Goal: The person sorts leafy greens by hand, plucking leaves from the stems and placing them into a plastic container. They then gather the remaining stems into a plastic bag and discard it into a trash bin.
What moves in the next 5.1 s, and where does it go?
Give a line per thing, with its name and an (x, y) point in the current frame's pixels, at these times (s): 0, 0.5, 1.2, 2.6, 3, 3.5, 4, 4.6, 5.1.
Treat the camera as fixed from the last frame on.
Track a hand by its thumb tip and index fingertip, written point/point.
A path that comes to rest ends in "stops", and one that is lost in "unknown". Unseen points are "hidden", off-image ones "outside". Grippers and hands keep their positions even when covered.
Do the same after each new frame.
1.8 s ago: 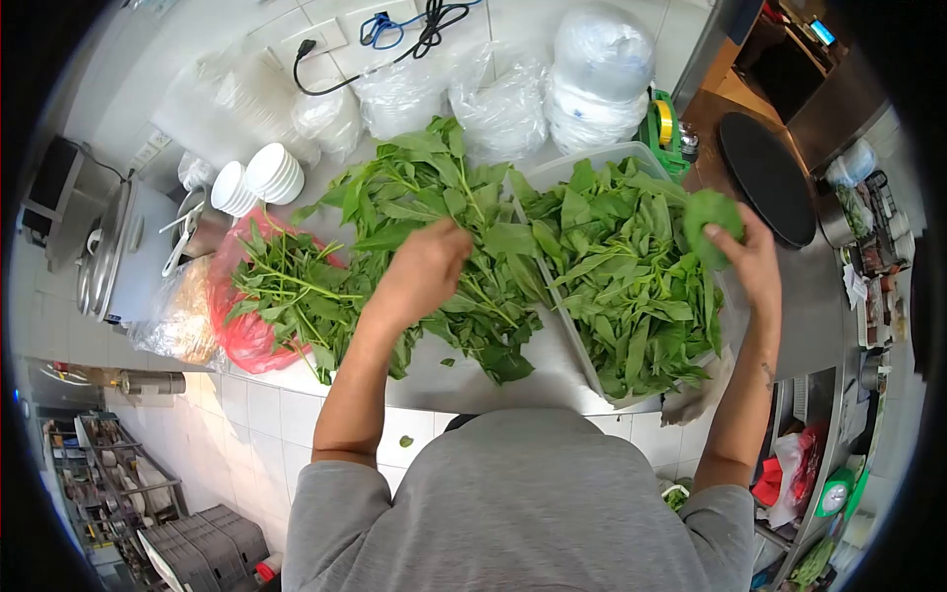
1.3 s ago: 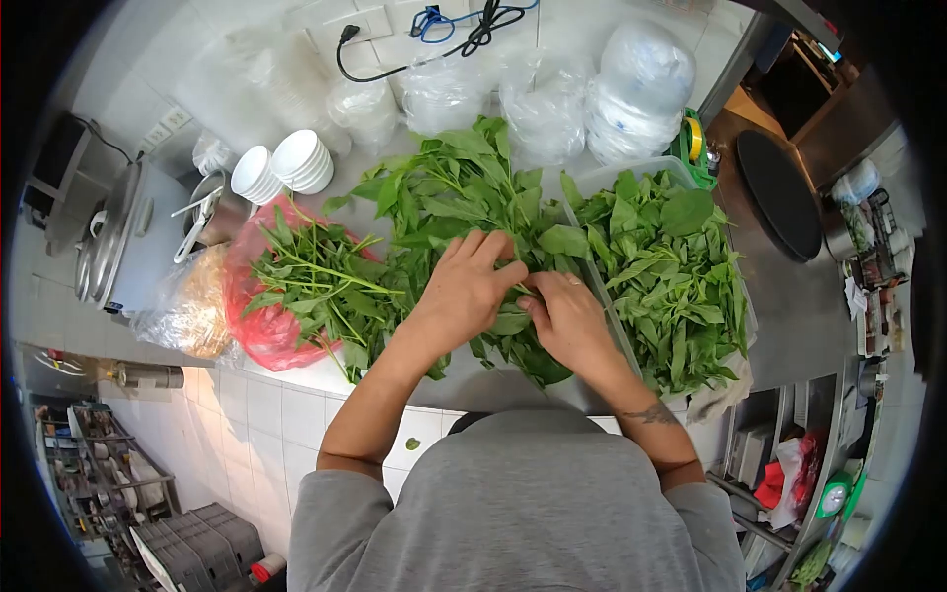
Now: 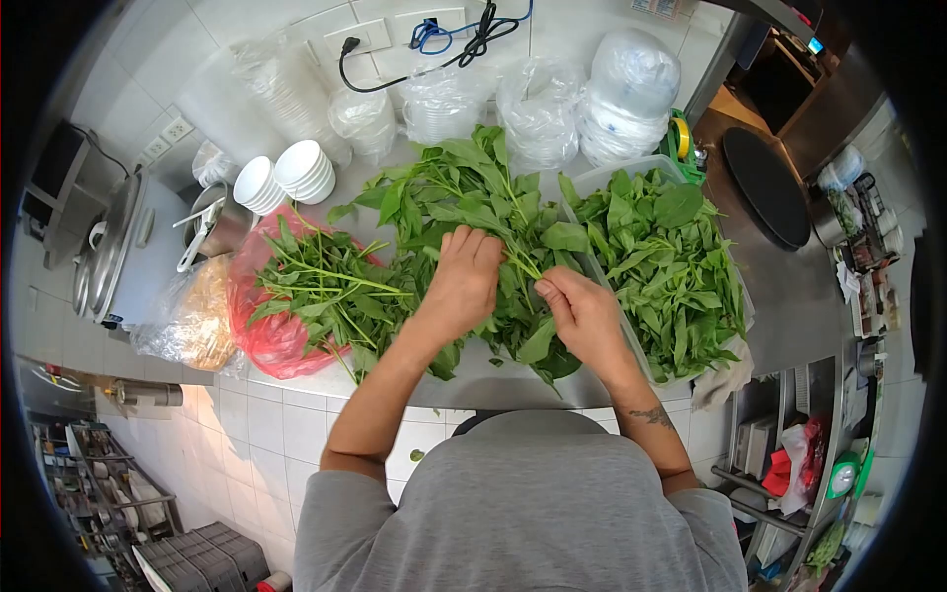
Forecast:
leafy green stem: (511, 252) (501, 261) (448, 209) (509, 211) (497, 209) (499, 248) (509, 253) (572, 221) hidden
left hand: (491, 269)/(501, 253) (477, 248)/(476, 236) (461, 237)/(453, 220) (527, 282)/(525, 267) (478, 323)/(491, 305) (478, 254)/(485, 229) (461, 265)/(461, 252) (350, 213)/(353, 212) (338, 225)/(345, 235)
right hand: (543, 286)/(548, 286) (545, 292)/(549, 290) (471, 207)/(453, 202) (612, 257)/(607, 261) (592, 250)/(588, 257) (581, 267)/(580, 275) (585, 260)/(581, 270) (620, 242)/(611, 250) (475, 250)/(469, 244)

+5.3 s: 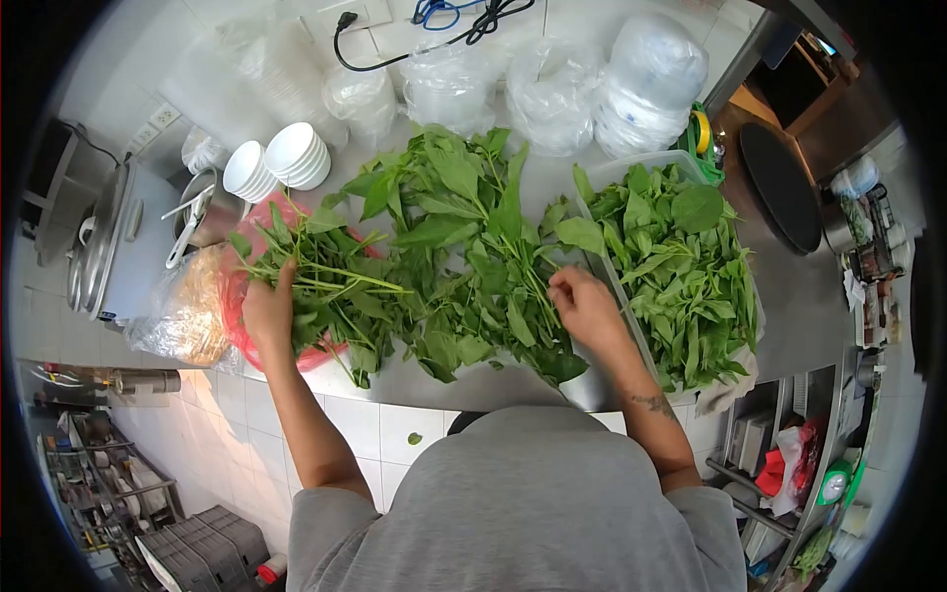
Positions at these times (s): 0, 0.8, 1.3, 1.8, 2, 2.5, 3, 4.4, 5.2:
leafy green stem: (496, 229) (503, 238) (495, 227) (497, 213) (496, 218) (506, 208) (488, 225) (499, 230) (489, 260)
left hand: (288, 265)/(269, 282) (527, 299)/(542, 283) (505, 305)/(512, 286) (468, 259)/(469, 259) (510, 286)/(517, 256) (500, 302)/(502, 281) (416, 244)/(429, 218) (250, 207)/(265, 204) (421, 224)/(423, 212)
right hand: (551, 292)/(557, 285) (547, 307)/(556, 302) (526, 290)/(515, 273) (544, 283)/(531, 271) (550, 282)/(535, 275) (562, 280)/(542, 266) (555, 287)/(536, 277) (563, 295)/(555, 307) (560, 305)/(555, 315)

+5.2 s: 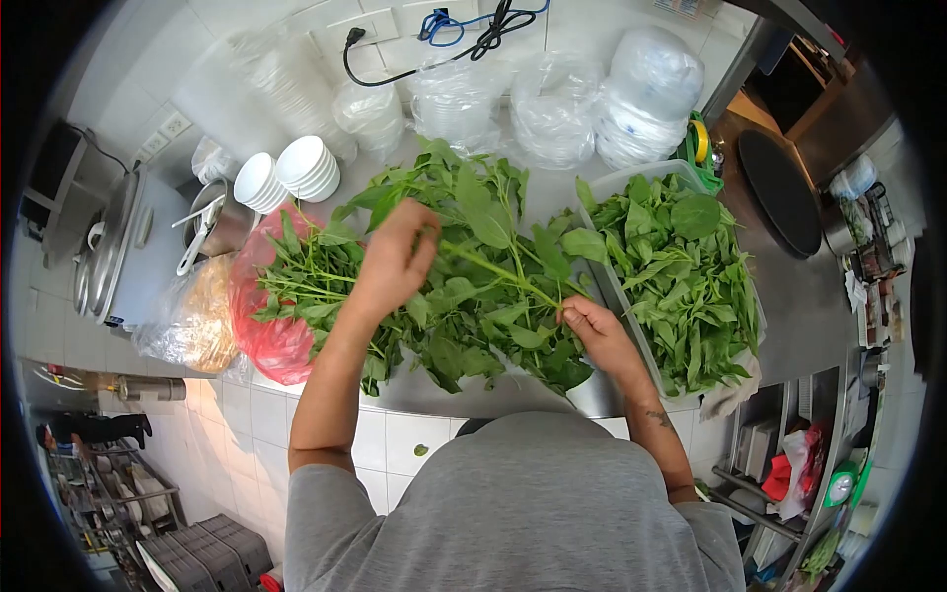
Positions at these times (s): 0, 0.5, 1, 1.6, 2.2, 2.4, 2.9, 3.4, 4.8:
leafy green stem: (496, 269) (492, 273) (486, 275) (486, 287) (360, 289) hidden hidden hidden hidden
leafy green stem: hidden hidden hidden hidden hidden (461, 212) (465, 211) (456, 224) (472, 309)
handful of plucked leaves: hidden hidden hidden hidden (316, 266) (271, 276) (282, 302) hidden hidden
left hand: (431, 234)/(433, 223) (390, 275)/(393, 260) (458, 290)/(453, 275) (461, 299)/(456, 286) (396, 299)/(389, 288) (295, 280)/(301, 284) (274, 280)/(279, 284) (421, 260)/(438, 237) (375, 234)/(375, 230)
right hand: (565, 312)/(560, 323) (559, 311)/(562, 300) (553, 317)/(554, 306) (551, 322)/(553, 311) (437, 339)/(425, 308) (504, 251)/(509, 245) (513, 242)/(523, 237) (516, 267)/(516, 250) (507, 325)/(505, 317)

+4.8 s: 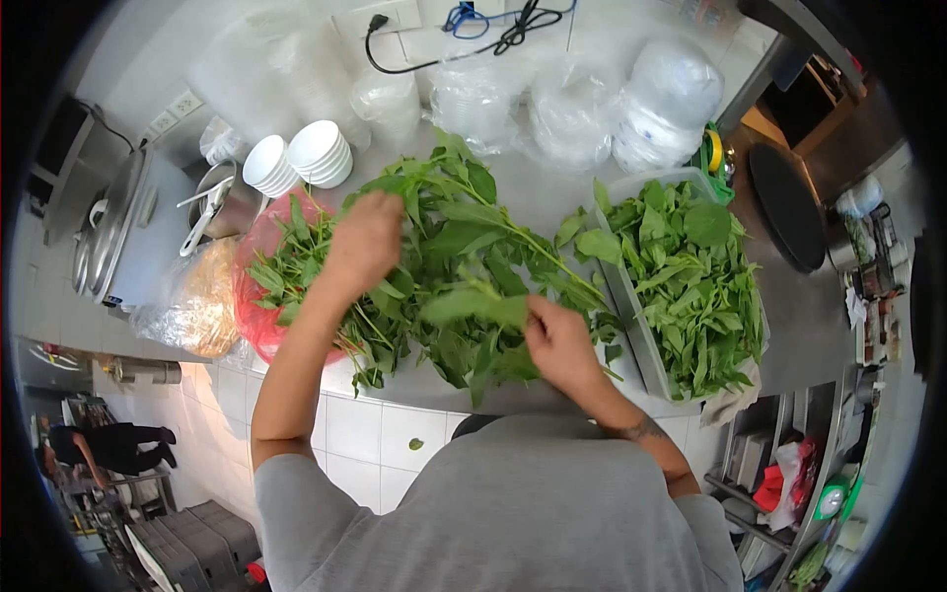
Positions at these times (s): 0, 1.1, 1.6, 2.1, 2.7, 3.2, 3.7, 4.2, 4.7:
leafy green stem: (488, 303) (519, 266) (503, 264) (440, 232) hidden hidden hidden hidden hidden
leafy green stem: hidden hidden hidden (467, 179) (461, 188) (482, 188) (508, 226) (496, 240) (511, 220)
handful of plucked leaves: hidden (450, 325) (447, 323) (286, 338) (336, 292) hidden hidden hidden hidden
left hand: (392, 222)/(392, 218) (479, 281)/(479, 270) (459, 241)/(459, 237) (230, 306)/(239, 315) (318, 264)/(305, 276) (399, 256)/(415, 239) (462, 232)/(471, 211) (437, 228)/(436, 223) (416, 235)/(418, 208)
right hand: (523, 321)/(520, 313) (541, 326)/(530, 300) (538, 300)/(529, 296) (447, 274)/(440, 271) (502, 211)/(509, 206) (530, 222)/(540, 231) (544, 265)/(551, 274) (523, 263)/(536, 267) (556, 255)/(577, 273)

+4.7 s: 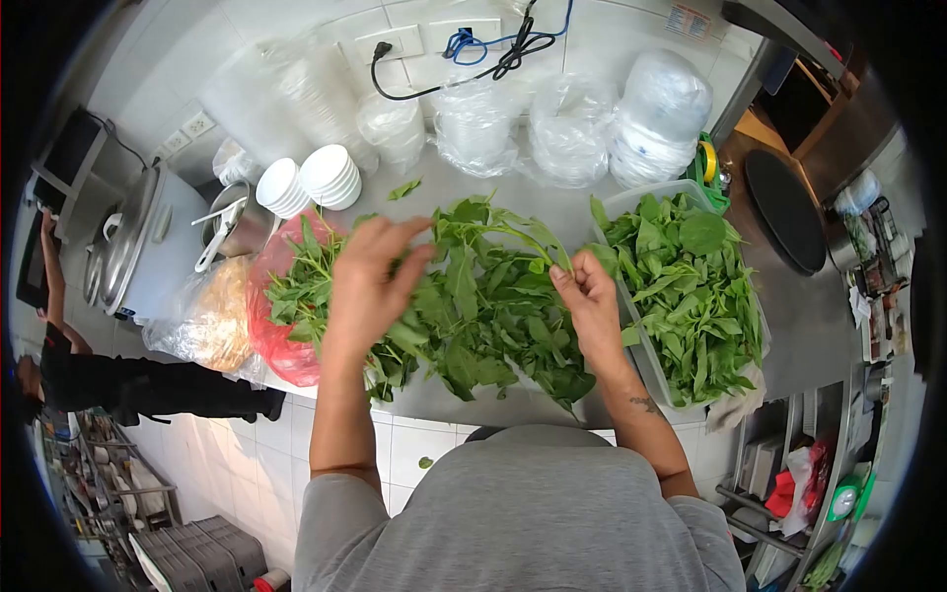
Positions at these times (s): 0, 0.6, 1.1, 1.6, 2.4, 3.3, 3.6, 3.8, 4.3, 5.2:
leafy green stem: (511, 237) (527, 258) (524, 267) (551, 236) (552, 238) (548, 238) (552, 237) (554, 238) (565, 237) (523, 240)
handful of plucked leaves: hidden hidden (413, 294) (422, 261) (479, 297) (344, 304) (387, 331) (427, 346) (490, 355) (476, 373)
left hand: (422, 251)/(423, 226) (456, 269)/(463, 251) (452, 281)/(456, 268) (414, 206)/(412, 201) (498, 243)/(498, 234) (293, 252)/(305, 250) (362, 278)/(355, 278) (423, 286)/(415, 282) (509, 311)/(514, 298) (498, 321)/(499, 315)
right hand: (554, 269)/(574, 285) (574, 269)/(594, 288) (563, 269)/(575, 284) (588, 260)/(592, 276) (590, 261)/(585, 275) (574, 259)/(564, 280) (577, 258)/(562, 283) (579, 259)/(564, 285) (591, 260)/(580, 285) (555, 252)/(545, 277)

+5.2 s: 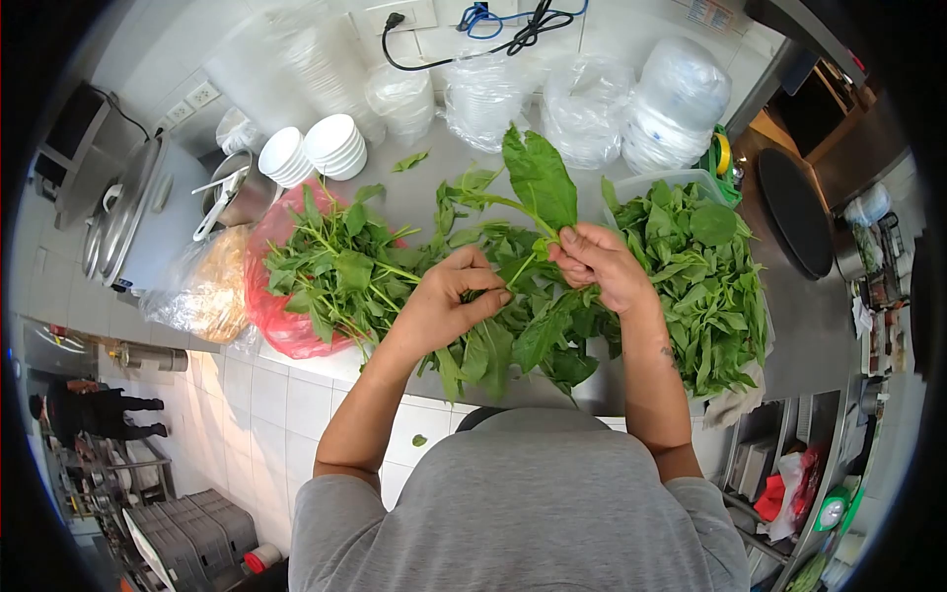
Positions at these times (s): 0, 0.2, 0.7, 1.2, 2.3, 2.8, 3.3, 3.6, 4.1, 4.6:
leafy green stem: (533, 215) (509, 215) (433, 178) (327, 219) hidden hidden hidden hidden hidden hidden
handful of plucked leaves: (476, 351) (467, 357) (311, 364) (336, 356) hidden hidden hidden hidden hidden hidden
heap of plucked green leaves: (695, 290) (695, 290) (695, 290) (695, 290) (707, 302) (705, 290) (699, 282) (705, 274) (684, 259) (697, 268)
left hand: (502, 297)/(503, 291) (484, 296)/(486, 285) (261, 304)/(268, 297) (297, 293)/(304, 293) (719, 302)/(747, 259) (717, 229)/(741, 205) (712, 250)/(723, 205) (710, 349)/(717, 326) (690, 356)/(697, 326) (718, 321)/(740, 315)
right hand: (565, 230)/(552, 255) (541, 225)/(532, 251) (460, 196)/(456, 221) (323, 312)/(333, 240) (767, 334)/(774, 323) (736, 334)/(754, 324) (722, 337)/(733, 326) (751, 342)/(764, 327) (725, 278)/(765, 237) (750, 256)/(754, 246)

